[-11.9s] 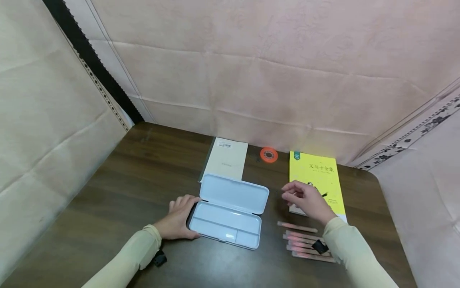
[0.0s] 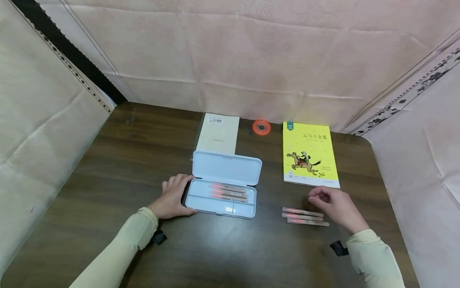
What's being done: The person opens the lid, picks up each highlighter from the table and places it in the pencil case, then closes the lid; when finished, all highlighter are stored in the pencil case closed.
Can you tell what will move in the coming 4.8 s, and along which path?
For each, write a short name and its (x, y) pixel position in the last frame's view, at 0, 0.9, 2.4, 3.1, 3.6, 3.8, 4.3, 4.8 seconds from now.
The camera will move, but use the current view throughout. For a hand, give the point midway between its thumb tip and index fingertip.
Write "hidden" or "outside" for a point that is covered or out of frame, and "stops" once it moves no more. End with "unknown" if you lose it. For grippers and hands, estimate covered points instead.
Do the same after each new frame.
pink highlighter: (303, 212) (301, 211) (229, 187) stops
right hand: (307, 199) (318, 214) (245, 192) (253, 189) (293, 188) (308, 199) (319, 216) (318, 217)

